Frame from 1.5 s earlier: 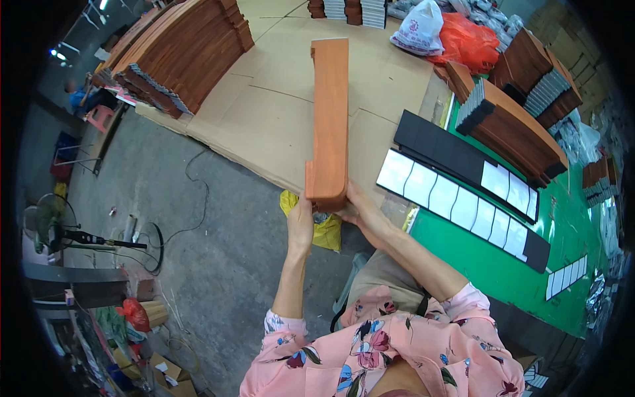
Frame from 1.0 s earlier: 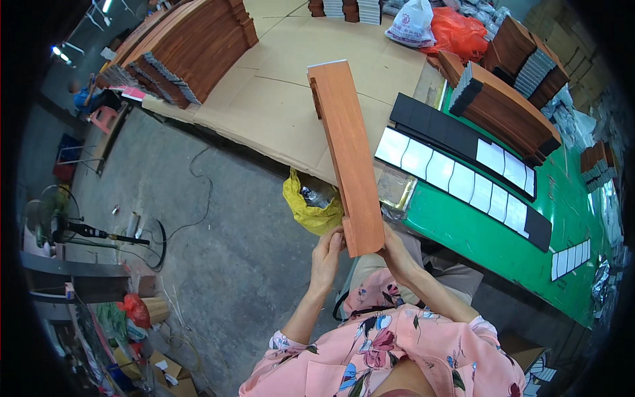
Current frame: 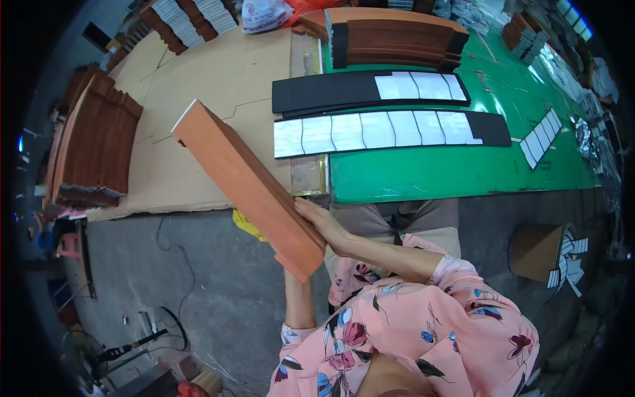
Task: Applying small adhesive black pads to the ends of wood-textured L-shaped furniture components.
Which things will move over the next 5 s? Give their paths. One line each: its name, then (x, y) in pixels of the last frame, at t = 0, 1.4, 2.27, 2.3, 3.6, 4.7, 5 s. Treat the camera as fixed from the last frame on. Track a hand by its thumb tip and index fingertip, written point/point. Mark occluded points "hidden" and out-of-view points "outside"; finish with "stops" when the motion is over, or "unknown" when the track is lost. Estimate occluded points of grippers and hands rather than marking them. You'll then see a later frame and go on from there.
L-shaped wood-textured panel: (248, 191) (419, 171) (426, 179) (426, 179) (425, 186) (442, 139) (457, 145)
stack of wood-textured panels: (258, 186) (424, 178) (432, 168) (432, 167) (427, 174) (434, 155) (434, 155)
left hand: (283, 220)/(297, 206) (454, 192)/(425, 186) (340, 210)/(342, 202) (326, 199)/(326, 193) (316, 184)/(315, 185) (355, 176)/(338, 147) (344, 164)/(329, 138)
right hand: (297, 203)/(289, 201) (473, 168)/(457, 176) (507, 153)/(493, 153) (508, 160)/(493, 160) (503, 180)/(496, 178) (522, 158)/(522, 143) (541, 157)/(532, 148)

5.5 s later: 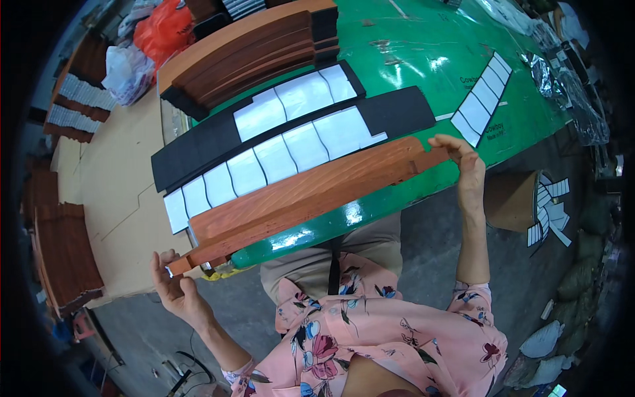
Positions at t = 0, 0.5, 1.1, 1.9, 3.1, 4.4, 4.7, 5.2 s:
L-shaped wood-textured panel: (317, 205) (318, 210) (318, 210) (318, 210) (262, 216) (264, 214) (270, 212) (286, 201)
small black adhesive pad: hidden hidden hidden (379, 130) (170, 269) (169, 266) (169, 266) (176, 265)
left hand: (182, 272)/(155, 253) (200, 319)/(166, 314) (193, 326)/(163, 332) (306, 294)/(305, 292) (201, 266)/(184, 236) (206, 254)/(187, 239) (204, 255)/(185, 240) (209, 254)/(195, 249)
right hand: (458, 148)/(440, 139) (389, 125)/(385, 116) (392, 123)/(385, 110) (386, 139)/(385, 131) (208, 251)/(190, 236) (199, 258)/(187, 248) (205, 257)/(188, 245) (217, 250)/(192, 245)

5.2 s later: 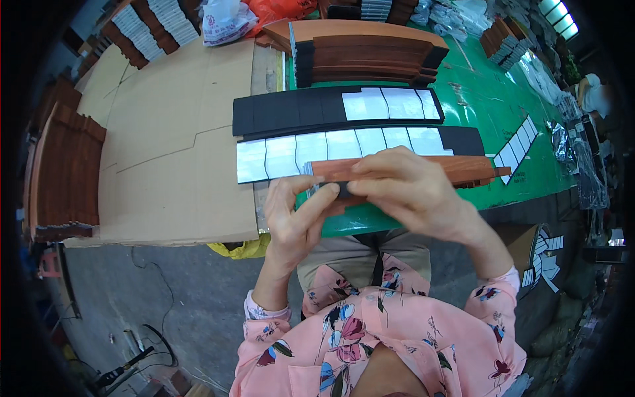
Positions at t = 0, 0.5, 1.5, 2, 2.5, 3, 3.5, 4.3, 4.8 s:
L-shaped wood-textured panel: (417, 173) (407, 186) (407, 186) (407, 186) (407, 186) (407, 186) (414, 181) (431, 183) (446, 184)
small black adhesive pad: hidden hidden (389, 50) (524, 151) (517, 209) (515, 214) (507, 173) stops
left hand: (332, 201)/(333, 188) (341, 221)/(335, 198) (322, 128)/(327, 115) (440, 196)/(455, 180) (500, 219)/(509, 200) (495, 227)/(507, 203) (484, 179)/(488, 163) (484, 178)/(490, 165) (487, 178)/(496, 172)
right hand: (378, 189)/(364, 174) (357, 95)/(357, 92) (391, 45)/(388, 54) (524, 150)/(515, 140) (509, 207)/(505, 202) (503, 220)/(508, 205) (504, 179)/(506, 165) (500, 179)/(500, 165) (498, 183)/(500, 172)

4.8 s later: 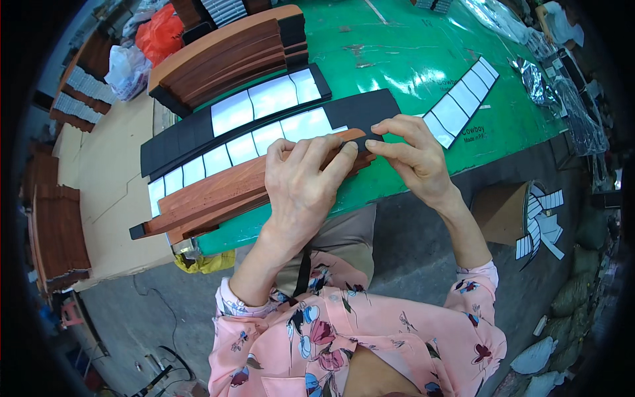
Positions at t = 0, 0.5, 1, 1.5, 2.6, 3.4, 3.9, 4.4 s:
L-shaped wood-textured panel: (258, 192) (252, 184) (252, 184) (252, 184) (210, 35) (213, 42) stops
small black adhesive pad: (137, 231) (137, 231) (137, 231) (137, 231) (158, 88) (153, 95) hidden hidden
small black adhesive pad: (365, 143) (363, 144) (363, 144) (363, 144) (307, 14) (304, 22) hidden hidden
left hand: (343, 160)/(351, 148) (274, 225)/(280, 211) (224, 227)/(228, 224) (174, 269)/(166, 259) (145, 76)/(142, 70) (141, 96)/(140, 87) (216, 226)/(215, 206) (235, 226)/(233, 210)
right hand: (386, 157)/(371, 145) (386, 113)/(379, 106) (350, 136)/(347, 127) (353, 121)/(349, 113) (322, 6)/outside (331, 20)/(335, 14) (352, 124)/(348, 114) (349, 129)/(346, 124)

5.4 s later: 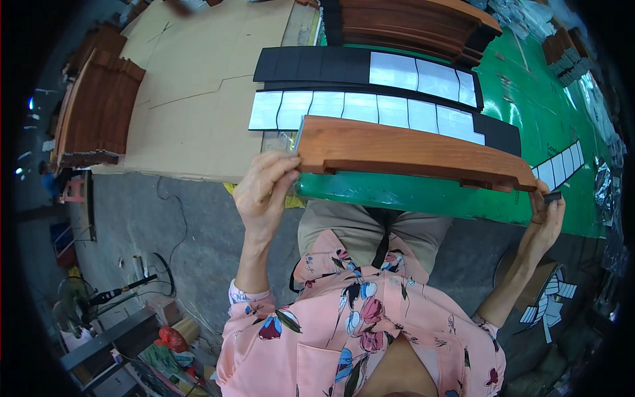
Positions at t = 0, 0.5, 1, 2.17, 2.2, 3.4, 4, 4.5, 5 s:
L-shaped wood-textured panel: (417, 156) (408, 153) (401, 151) (388, 155) (387, 156) (418, 154) (440, 166) (420, 168) (398, 180)
small black adhesive pad: (553, 197) (552, 180) (466, 158) (306, 150) (306, 151) (313, 150) (306, 150) stops
left hand: (298, 172)/(295, 158) (294, 156)/(290, 144) (309, 166)/(298, 139) (320, 163)/(311, 140) (319, 163)/(311, 140) (294, 158)/(302, 145) (471, 198)/(490, 186) (483, 193)/(496, 174) (414, 245)/(428, 241)
right hand: (554, 201)/(547, 186) (555, 185)/(547, 170) (473, 163)/(467, 138) (331, 159)/(325, 141) (331, 159)/(324, 141) (422, 177)/(418, 159) (489, 139)/(487, 137) (465, 94)/(459, 90) (381, 90)/(381, 94)

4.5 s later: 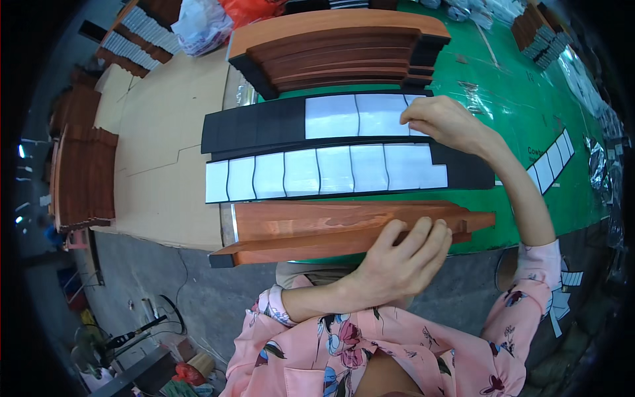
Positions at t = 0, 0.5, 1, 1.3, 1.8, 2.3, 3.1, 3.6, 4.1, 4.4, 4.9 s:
L-shaped wood-textured panel: (352, 238) (321, 240) stops
small black adhesive pad: hidden hidden hidden hidden hidden hidden hidden hidden (305, 141) (301, 142) (295, 126)
left hand: (429, 253)/(444, 231) (362, 304)/(378, 298) (250, 161)/(252, 153) (289, 144)/(290, 130) (290, 144)/(288, 131) (297, 137)/(291, 131) (309, 140)/(295, 129) (305, 141)/(295, 128) (304, 142)/(296, 128) (298, 143)/(298, 132) (285, 128)/(284, 121)
right hand: (412, 127)/(406, 122) (324, 138)/(326, 140) (313, 140)/(321, 138) (314, 137)/(320, 139) (307, 141)/(311, 138) (303, 143)/(303, 135) (327, 139)/(321, 132) (327, 135)/(319, 130) (316, 147)/(317, 140) (306, 151)/(304, 142) (302, 140)/(309, 121)

